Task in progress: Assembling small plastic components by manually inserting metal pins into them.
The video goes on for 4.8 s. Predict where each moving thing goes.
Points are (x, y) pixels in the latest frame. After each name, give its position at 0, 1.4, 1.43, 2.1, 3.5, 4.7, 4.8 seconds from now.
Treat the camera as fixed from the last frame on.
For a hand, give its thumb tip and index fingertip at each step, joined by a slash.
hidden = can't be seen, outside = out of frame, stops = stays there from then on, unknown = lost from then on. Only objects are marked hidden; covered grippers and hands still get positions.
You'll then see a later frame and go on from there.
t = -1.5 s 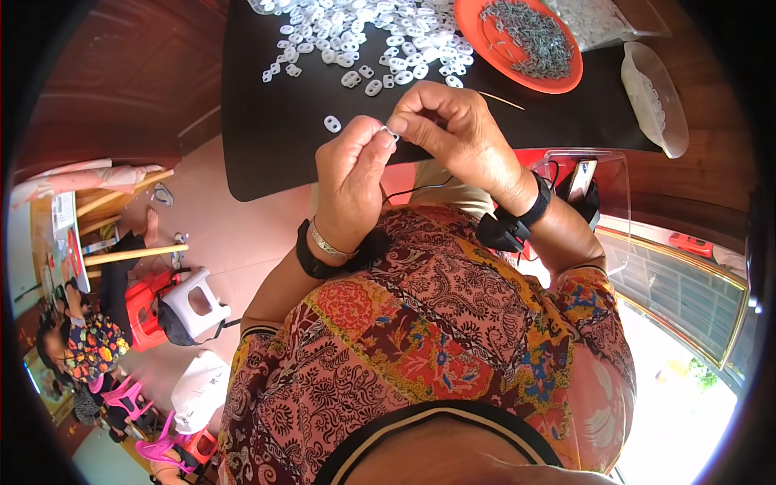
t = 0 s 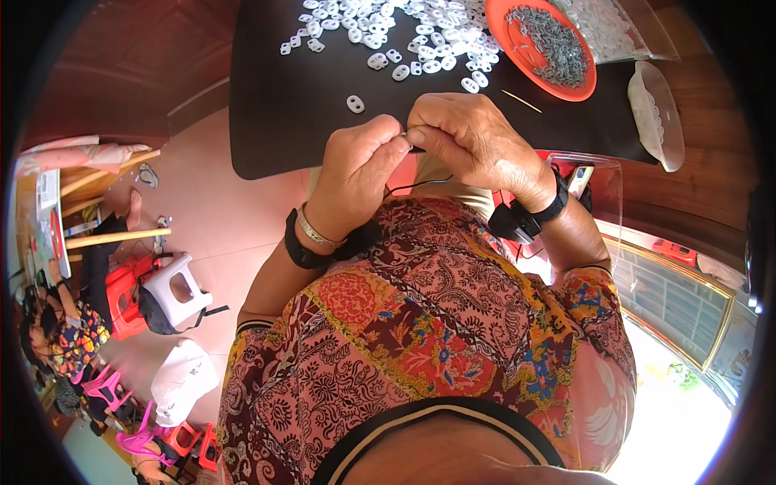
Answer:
small metal spring pin: (404, 133) hidden hidden (395, 113) hidden hidden hidden
left hand: (401, 140)/(390, 152) (392, 131)/(387, 143) (393, 132)/(387, 144) (379, 114)/(386, 138) (387, 134)/(385, 147) stops
right hand: (416, 136)/(427, 133) (411, 114)/(415, 119) (411, 115)/(416, 119) (421, 108)/(413, 108) (407, 122)/(406, 128) stops

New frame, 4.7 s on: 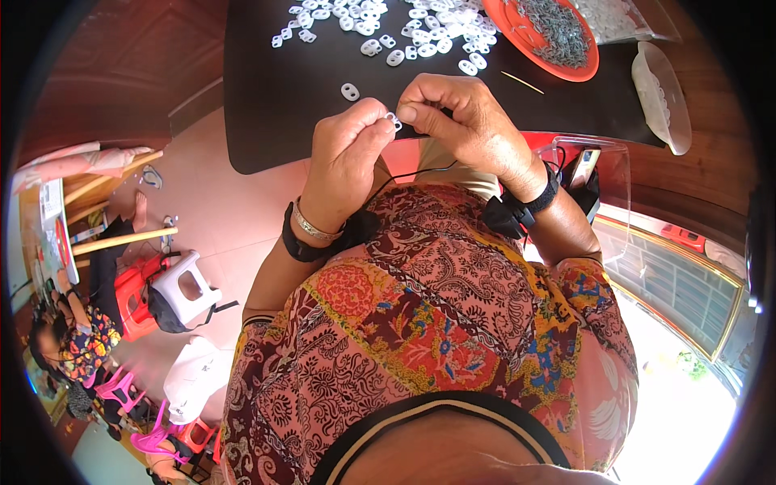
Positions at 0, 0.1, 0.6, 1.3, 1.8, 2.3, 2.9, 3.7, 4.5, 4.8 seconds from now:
white plastic two-ring insert: (393, 121) (393, 121) (388, 118) (368, 107) (354, 96) (360, 76) (367, 78) (385, 97) (380, 96) hidden
small metal spring pin: hidden hidden hidden (375, 98) (360, 87) (364, 65) (370, 65) (391, 88) hidden hidden
white oval two-hole plastic shell: (395, 57) (395, 57) (395, 57) (395, 57) (397, 66) (388, 90) (388, 81) (401, 79) (387, 87) (388, 85)
left hand: (386, 123)/(383, 136) (386, 122)/(383, 135) (383, 119)/(383, 135) (357, 104)/(374, 123) (343, 96)/(363, 111) (341, 75)/(366, 85) (349, 76)/(376, 84) (379, 97)/(384, 116) stops
right hand: (404, 112)/(408, 114) (404, 111)/(408, 113) (401, 111)/(400, 107) (403, 56)/(396, 44) (404, 68)/(397, 53) (394, 92)/(385, 77) (403, 78)/(397, 73) (417, 77)/(409, 70) (402, 93)/(401, 84) (397, 104)/(396, 83)

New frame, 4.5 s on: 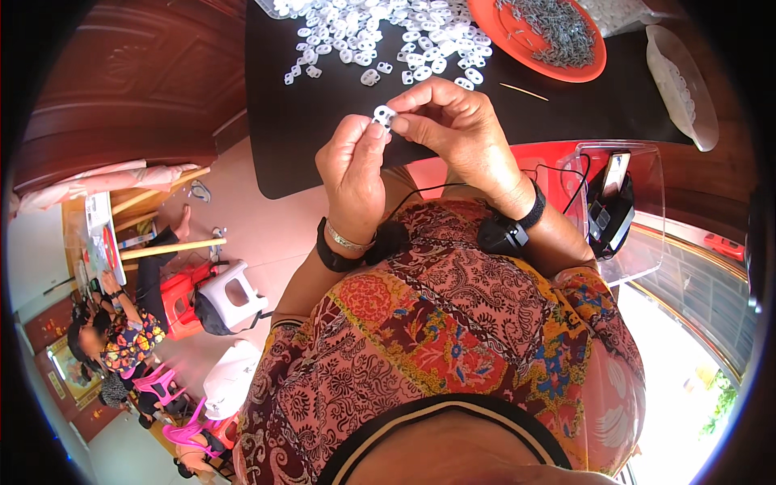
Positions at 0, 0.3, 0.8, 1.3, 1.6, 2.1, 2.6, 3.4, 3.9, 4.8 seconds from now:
white oval two-hole plastic shell: (384, 116) (385, 114) (392, 124) (395, 128) (399, 129) hidden hidden hidden hidden hidden
left hand: (374, 124)/(387, 139) (377, 125)/(384, 142) (384, 121)/(398, 140) (377, 121)/(394, 144) (381, 126)/(391, 149) (381, 136)/(395, 158) (308, 137)/(331, 148) (306, 138)/(325, 146) (310, 136)/(327, 146) (363, 115)/(386, 131)
right hand: (397, 121)/(395, 113) (395, 132)/(391, 113) (399, 143)/(395, 123) (396, 145)/(390, 115) (397, 145)/(392, 119) (402, 154)/(393, 130) unknown

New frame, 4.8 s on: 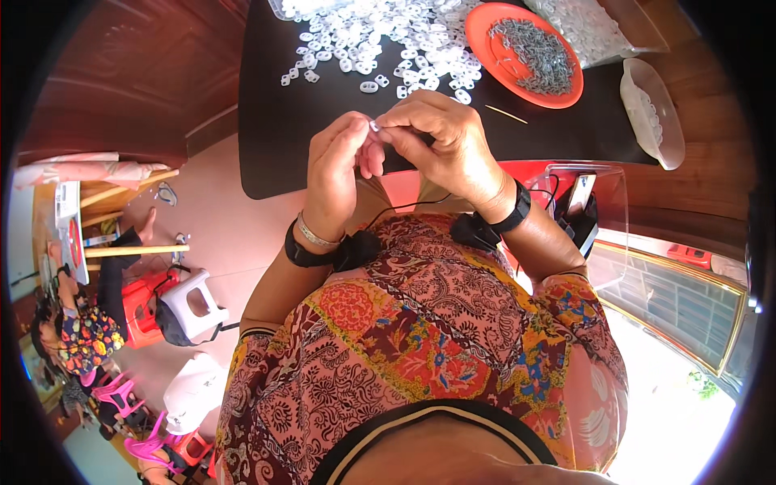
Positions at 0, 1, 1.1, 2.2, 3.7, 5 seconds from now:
white plastic two-ring insert: (373, 125) (391, 143) (389, 142) (387, 129) (389, 145) hidden
left hand: (360, 121)/(378, 139) (382, 139)/(389, 149) (381, 138)/(388, 148) (380, 128)/(385, 140) (383, 146)/(378, 159) unknown
right hand: (392, 133)/(385, 122) (431, 124)/(420, 105) (449, 105)/(439, 87) (504, 43)/(500, 37) (397, 133)/(395, 142) (360, 123)/(357, 113)

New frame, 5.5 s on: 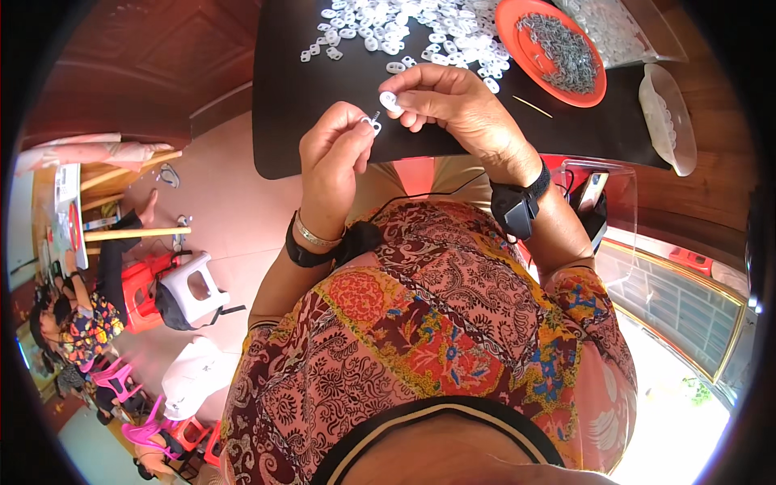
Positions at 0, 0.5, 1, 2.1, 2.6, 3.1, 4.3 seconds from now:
white oval two-hole plastic shell: (390, 103) (402, 113) (396, 117) (408, 129) (536, 21) hidden hidden
white plastic two-ring insert: (372, 125) (388, 128) hidden hidden hidden hidden hidden
small metal spring pin: (376, 115) (392, 121) hidden hidden hidden hidden hidden
left hand: (364, 123)/(369, 136) (383, 127)/(384, 140) (387, 125)/(390, 139) (394, 120)/(400, 144) (384, 127)/(393, 151) (348, 101)/(360, 120) (373, 108)/(393, 127)
right hand: (400, 97)/(384, 94) (415, 114)/(396, 102) (405, 133)/(394, 113) (403, 143)/(402, 117) (400, 150)/(396, 129) unknown

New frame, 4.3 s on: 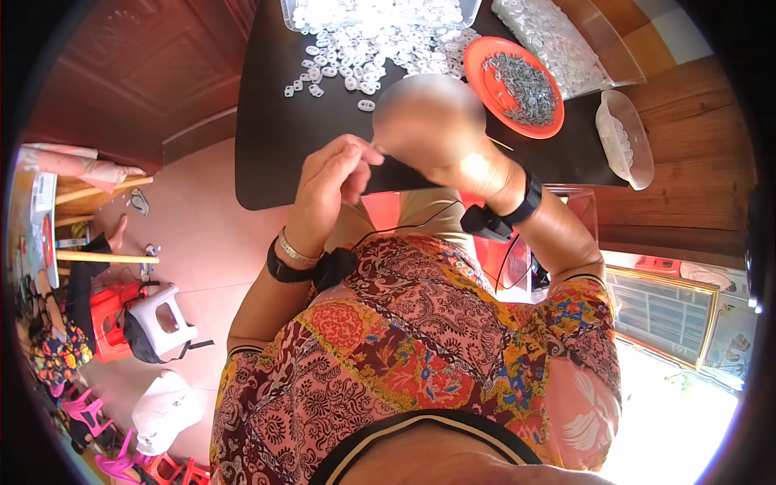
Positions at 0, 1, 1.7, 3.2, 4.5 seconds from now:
white plastic two-ring insert: hidden (382, 162) (426, 120) (409, 71) (378, 50)
left hand: (352, 146)/(369, 164) (373, 158)/(378, 172) (416, 131)/(406, 143) (404, 70)/(404, 93) (373, 50)/(378, 69)
right hand: (388, 144)/(387, 138) (390, 173)/(389, 158) (433, 134)/(435, 125) (464, 56)/(454, 55) (418, 58)/(414, 53)

